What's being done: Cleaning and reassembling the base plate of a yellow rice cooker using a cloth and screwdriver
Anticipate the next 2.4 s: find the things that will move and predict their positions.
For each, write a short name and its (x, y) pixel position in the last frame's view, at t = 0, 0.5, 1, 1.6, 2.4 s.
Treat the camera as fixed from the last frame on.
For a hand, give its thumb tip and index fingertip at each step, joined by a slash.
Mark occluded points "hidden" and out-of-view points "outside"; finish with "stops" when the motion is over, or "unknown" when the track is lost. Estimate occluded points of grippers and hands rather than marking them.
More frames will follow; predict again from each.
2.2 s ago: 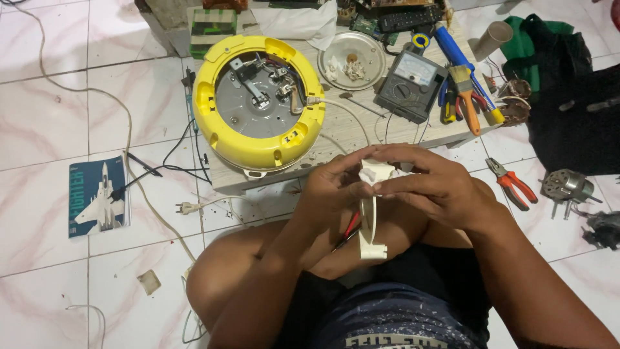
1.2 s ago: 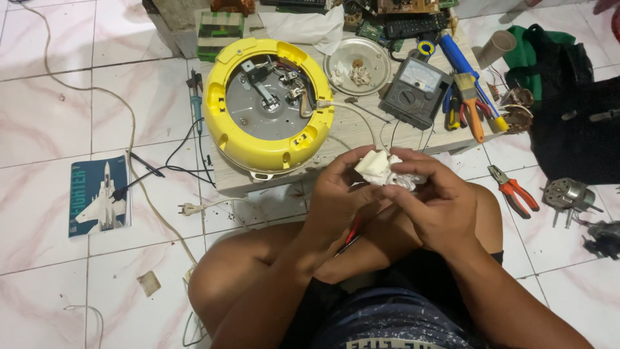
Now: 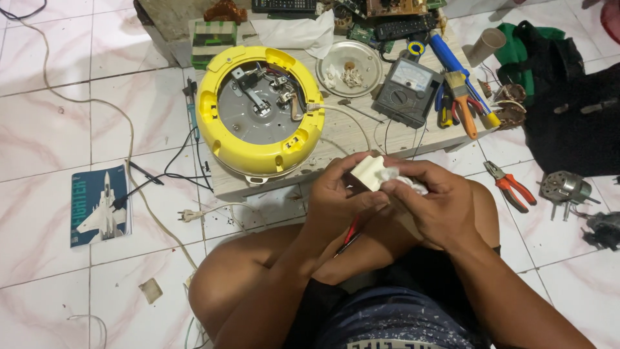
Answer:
cream plastic base plate: (369, 178) (378, 185) (359, 159) (376, 163) (401, 168)
crumpled white cloth: (401, 179) (438, 161) (402, 185) (416, 174) (421, 199)
left hand: (387, 197)/(366, 155) (392, 203)/(377, 163) (387, 204)/(384, 173) (403, 211)/(379, 163) (412, 220)/(403, 187)
right hand: (384, 188)/(391, 171) (430, 157)/(436, 150) (383, 192)/(396, 173) (402, 176)/(411, 171) (405, 205)/(409, 190)

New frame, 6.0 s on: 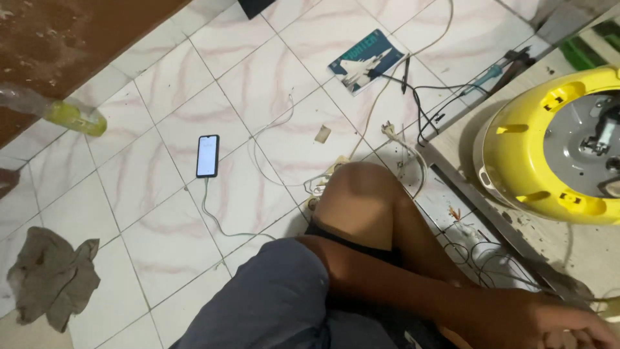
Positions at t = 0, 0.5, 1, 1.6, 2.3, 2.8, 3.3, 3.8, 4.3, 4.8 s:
cream plastic base plate: (608, 308) outside outside outside outside outside outside outside outside outside
left hand: outside outside (607, 121)/outside outside (608, 172)/outside (604, 173)/(619, 103) (612, 210)/outside (611, 283)/outside (617, 274)/outside outside

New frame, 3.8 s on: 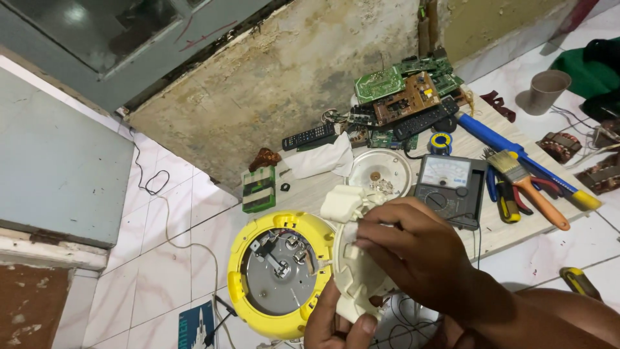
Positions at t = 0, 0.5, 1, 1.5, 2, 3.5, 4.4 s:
cream plastic base plate: (360, 257) (365, 261) (255, 251) (257, 240) (279, 229) (353, 243) (352, 243)
crumpled white cloth: (362, 242) (397, 226) (377, 224) (375, 224) (375, 224) hidden hidden
orange-handled paintbrush: (526, 187) (526, 187) (526, 187) (523, 182) (509, 121) (403, 254) (413, 222)
left hand: (373, 318)/(345, 273) (364, 313)/(340, 272) (254, 323)/(229, 269) (246, 317)/(230, 273) (265, 294)/(260, 252) (353, 297)/(325, 259) (345, 298)/(327, 254)
right hand: (364, 242)/(361, 234) (379, 228)/(378, 222) (381, 216)/(377, 203) (524, 182)/(539, 177) (505, 84)/(502, 87) (376, 265)/(366, 248) (389, 225)/(382, 217)

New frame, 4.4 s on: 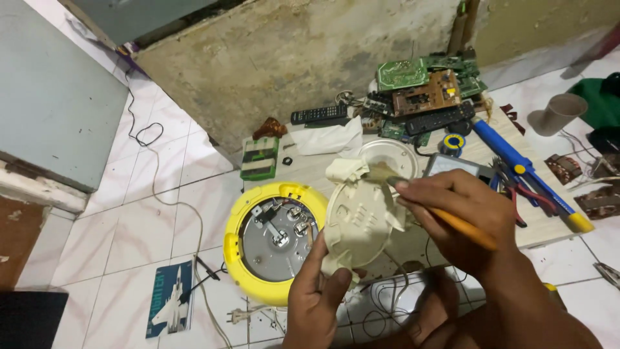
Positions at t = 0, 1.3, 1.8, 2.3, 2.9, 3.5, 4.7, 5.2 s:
cream plastic base plate: (359, 221) (329, 241) (314, 243) (321, 249) (316, 253) (315, 260) (300, 246) (291, 238)
orange-handled paintbrush: (431, 207) outside outside (317, 322) outside outside outside outside
left hand: (346, 270)/(330, 228) (308, 291)/(299, 241) (306, 296)/(291, 248) (308, 295)/(301, 246) (298, 296)/(290, 248) (296, 305)/(284, 256) (277, 307)/(277, 261) (276, 305)/(270, 257)
right hand: (402, 208)/(398, 198) (347, 304)/(344, 299) (307, 303)/(307, 290) (339, 269)/(348, 257) (325, 308)/(335, 295) outside/(312, 346) (353, 328)/(354, 322) (339, 345)/(337, 335)

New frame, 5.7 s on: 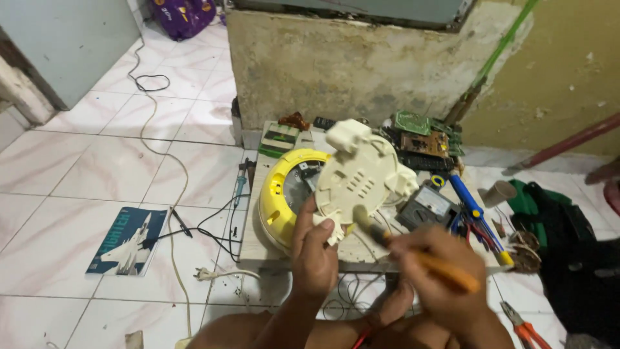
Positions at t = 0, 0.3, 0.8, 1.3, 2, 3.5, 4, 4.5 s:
cream plastic base plate: (357, 180) (358, 181) (386, 199) (381, 194) (389, 196) (171, 154) (191, 149) (197, 150)
orange-handled paintbrush: (417, 252) (438, 241) (454, 234) (466, 225) (435, 267) (316, 184) (358, 216) (391, 198)
left hand: (328, 224)/(327, 192) (332, 230)/(335, 196) (351, 230)/(355, 199) (350, 231)/(349, 196) (372, 243)/(359, 197) (182, 205)/(152, 183) (193, 202)/(167, 179) (200, 202)/(174, 179)
right hand: (405, 244)/(404, 242) (422, 233)/(421, 235) (443, 224)/(441, 218) (441, 220)/(440, 217) (424, 247)/(425, 244) (308, 198)/(311, 192) (346, 222)/(351, 222) (378, 192)/(389, 196)

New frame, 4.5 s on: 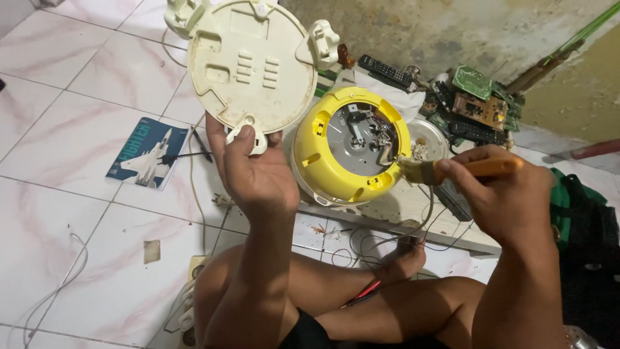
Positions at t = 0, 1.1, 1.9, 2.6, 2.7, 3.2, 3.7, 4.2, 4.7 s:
cream plastic base plate: (252, 68) (271, 71) (322, 82) (375, 107) (376, 104) (408, 141) (394, 119) (389, 138) (452, 112)
orange-handled paintbrush: (457, 171) (462, 124) (524, 221) (492, 208) stops
left hand: (249, 134)/(219, 100) (261, 134)/(233, 98) (304, 129)/(280, 95) (341, 149)/(326, 111) (343, 150)/(330, 110) (361, 158)/(371, 145) (344, 128)/(352, 104) (367, 162)/(344, 127) (289, 109)/(279, 107)
right hand: (445, 161)/(455, 167) (460, 114)/(454, 118) (521, 223)/(528, 214) (487, 216)/(495, 214) (489, 217)/(496, 214) (476, 213)/(482, 208) (432, 175)/(448, 141) (421, 175)/(436, 151) (456, 162)/(484, 147)

